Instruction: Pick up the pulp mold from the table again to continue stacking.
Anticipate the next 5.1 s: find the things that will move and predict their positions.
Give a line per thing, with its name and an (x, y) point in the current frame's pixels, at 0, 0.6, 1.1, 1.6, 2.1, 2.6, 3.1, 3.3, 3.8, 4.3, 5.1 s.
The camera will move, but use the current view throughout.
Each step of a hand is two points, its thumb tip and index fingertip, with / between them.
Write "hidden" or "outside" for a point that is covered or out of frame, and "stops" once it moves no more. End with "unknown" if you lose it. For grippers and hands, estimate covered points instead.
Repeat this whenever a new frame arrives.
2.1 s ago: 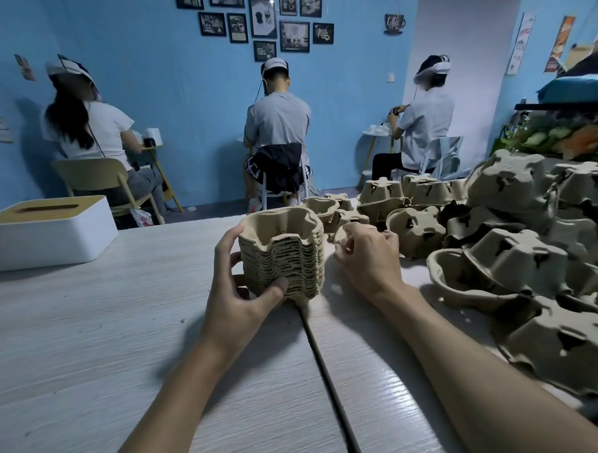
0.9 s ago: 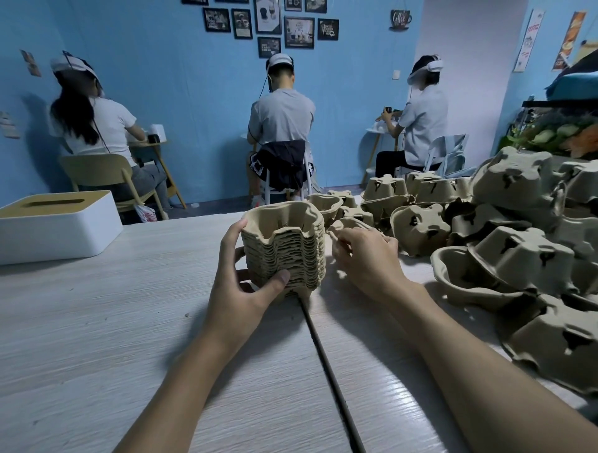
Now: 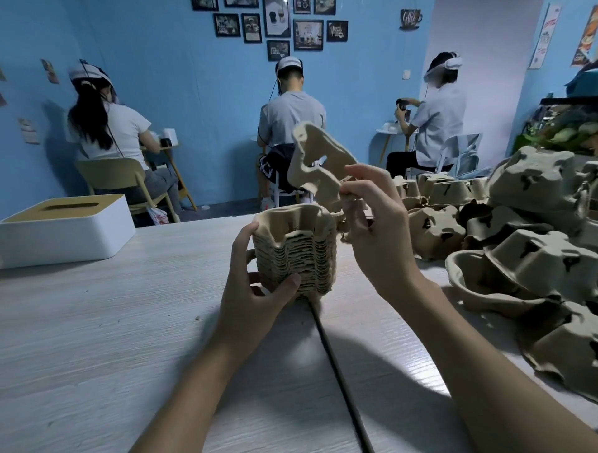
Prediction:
stack of nested pulp molds: (295, 252) (285, 254) (251, 242) (249, 242) (246, 242) (254, 254) (271, 258) (269, 262) (270, 256) stops
brown pulp mold: (322, 166) (281, 223) hidden hidden hidden hidden hidden hidden hidden hidden hidden
brown pulp mold: (334, 206) (334, 206) (323, 208) (322, 203) (324, 208) (321, 232) (287, 186) (267, 212) (268, 225) hidden hidden
brown pulp mold: (364, 221) (364, 221) (364, 221) (364, 221) (364, 221) (364, 221) hidden hidden hidden (355, 224) (346, 257)
left hand: (298, 279)/(264, 225) (305, 266)/(256, 217) (260, 264)/(229, 215) (258, 263)/(226, 215) (256, 266)/(225, 219) (259, 275)/(229, 225) (278, 277)/(242, 224) (277, 279)/(226, 216) (277, 280)/(239, 216) stops
right hand: (351, 202)/(336, 195) (305, 232)/(293, 223) (311, 216)/(315, 202) (305, 225)/(305, 216) (300, 230)/(307, 225) (320, 244)/(316, 247) (318, 201)/(311, 201) (315, 216)/(297, 206) (331, 224)/(322, 210) (341, 232)/(347, 207) (336, 250)/(354, 242)

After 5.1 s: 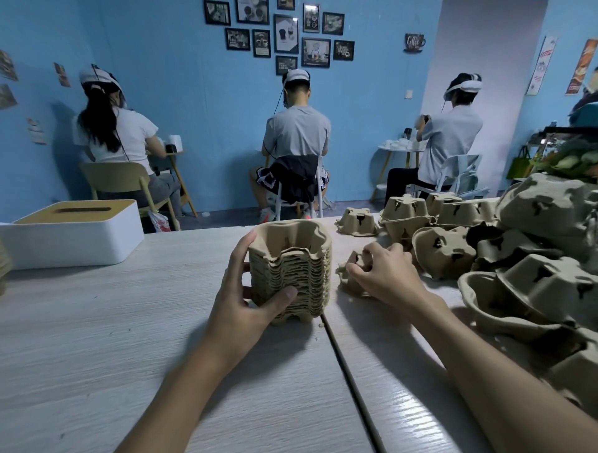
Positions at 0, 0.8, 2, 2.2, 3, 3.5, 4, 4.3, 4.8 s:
stack of nested pulp molds: (291, 270) (291, 270) (290, 270) (290, 268) (274, 253) (275, 254) (284, 269) (311, 268) (337, 285)
brown pulp mold: (359, 273) (348, 251) (289, 236) (288, 236) hidden hidden hidden hidden hidden
brown pulp mold: (357, 222) (357, 222) (357, 222) (357, 222) (346, 221) (349, 228) (352, 274) (387, 306) (417, 305)
left hand: (297, 294)/(261, 231) (295, 293)/(261, 230) (296, 294)/(235, 224) (307, 293)/(244, 221) (283, 284)/(245, 226) (282, 281)/(246, 226) (285, 288)/(252, 239) (308, 290)/(272, 235) (331, 301)/(299, 247)
right hand: (348, 265)/(366, 258) (349, 259)/(357, 212) (308, 236)/(306, 215) (302, 242)/(299, 229) (333, 223)/(345, 205) (329, 225)/(332, 227) (348, 267)/(351, 251) (389, 289)/(394, 268) (442, 341)/(426, 258)

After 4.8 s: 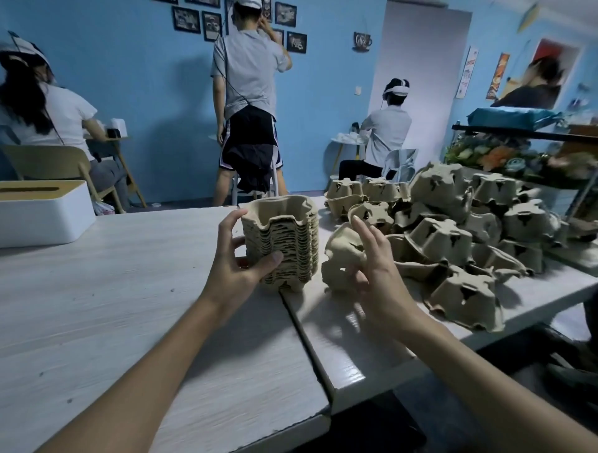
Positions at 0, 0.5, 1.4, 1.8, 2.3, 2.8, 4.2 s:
stack of nested pulp molds: (281, 242) (294, 244) (353, 242) stops
brown pulp mold: (345, 259) (379, 255) (359, 196) hidden hidden hidden hidden
brown pulp mold: (439, 241) (439, 241) (439, 241) (428, 238) (424, 242) (404, 236) (408, 239)
left hand: (276, 254)/(250, 212) (291, 259)/(264, 213) (349, 246)/(298, 179) (353, 250)/(334, 204) (355, 251)/(335, 209) (349, 251)/(330, 210) (348, 252)/(330, 210)
right hand: (361, 282)/(348, 219) (358, 250)/(383, 234) (362, 193)/(371, 183) (414, 208)/(424, 208) (427, 225)/(449, 211) (413, 248)/(434, 202) (426, 259)/(427, 235)

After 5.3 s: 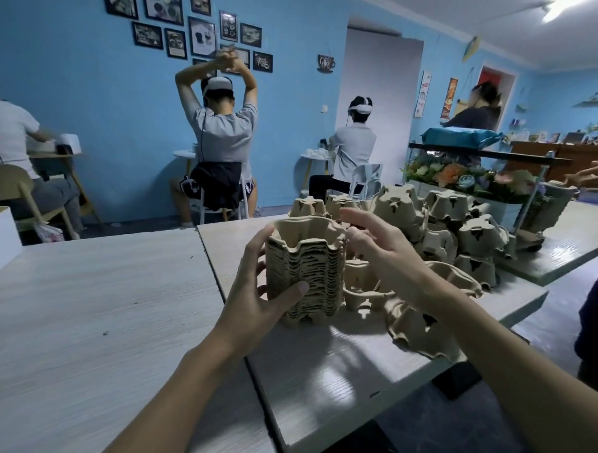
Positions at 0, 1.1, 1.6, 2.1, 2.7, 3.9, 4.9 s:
brown pulp mold: (366, 286) (357, 281) (354, 278) (353, 277) (303, 215) hidden hidden
brown pulp mold: (423, 329) (423, 329) (423, 329) (423, 329) (423, 329) (380, 320) (385, 298)
left hand: (306, 286)/(275, 227) (298, 293)/(267, 231) (298, 291)/(267, 230) (300, 291)/(267, 230) (301, 292)/(260, 225) (314, 268)/(288, 224) (314, 268)/(287, 223)
right hand: (347, 231)/(333, 214) (358, 292)/(355, 288) (356, 292)/(362, 282) (364, 286)/(364, 287) (318, 217)/(316, 211) (384, 324)/(364, 290) (371, 319)/(394, 249)

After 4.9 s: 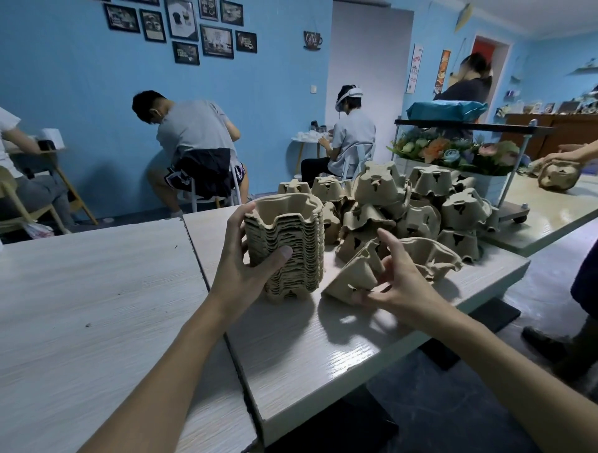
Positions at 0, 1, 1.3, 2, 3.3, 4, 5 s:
stack of nested pulp molds: (286, 245) (302, 242) (327, 242) (330, 237) (343, 238) (344, 238) (339, 235)
brown pulp mold: (359, 275) (391, 216) (327, 181) hidden hidden hidden hidden
brown pulp mold: (430, 259) (430, 259) (430, 259) (422, 255) (365, 191) hidden hidden
left hand: (288, 250)/(261, 206) (305, 246)/(278, 205) (338, 245)/(295, 191) (338, 239)/(315, 197) (354, 244)/(307, 177) (349, 245)/(326, 207) (345, 254)/(317, 206)
right hand: (351, 297)/(372, 227) (424, 233)/(425, 220) (352, 194)/(356, 182) (432, 274)/(430, 260) (360, 202)/(354, 195) (392, 198)/(391, 194) (372, 199)/(375, 196)

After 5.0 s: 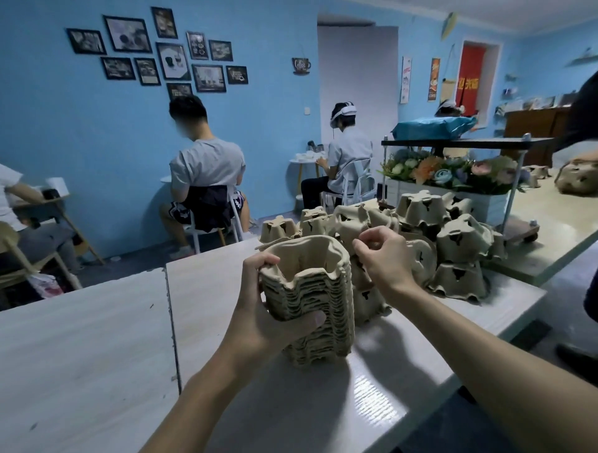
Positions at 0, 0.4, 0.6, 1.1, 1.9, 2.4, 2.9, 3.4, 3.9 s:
stack of nested pulp molds: (309, 299) (277, 292) (275, 291) (268, 290) (272, 290) (270, 290) (271, 291) (271, 293) (271, 300)
brown pulp mold: (360, 227) (324, 206) (311, 217) (271, 250) hidden hidden hidden hidden hidden
brown pulp mold: (363, 271) (363, 271) (363, 271) (363, 271) (347, 271) (349, 272) (341, 248) (299, 189) (255, 232)
left hand: (317, 322)/(282, 266) (286, 315)/(256, 257) unknown
right hand: (354, 240)/(356, 238) (344, 221)/(344, 202) unknown

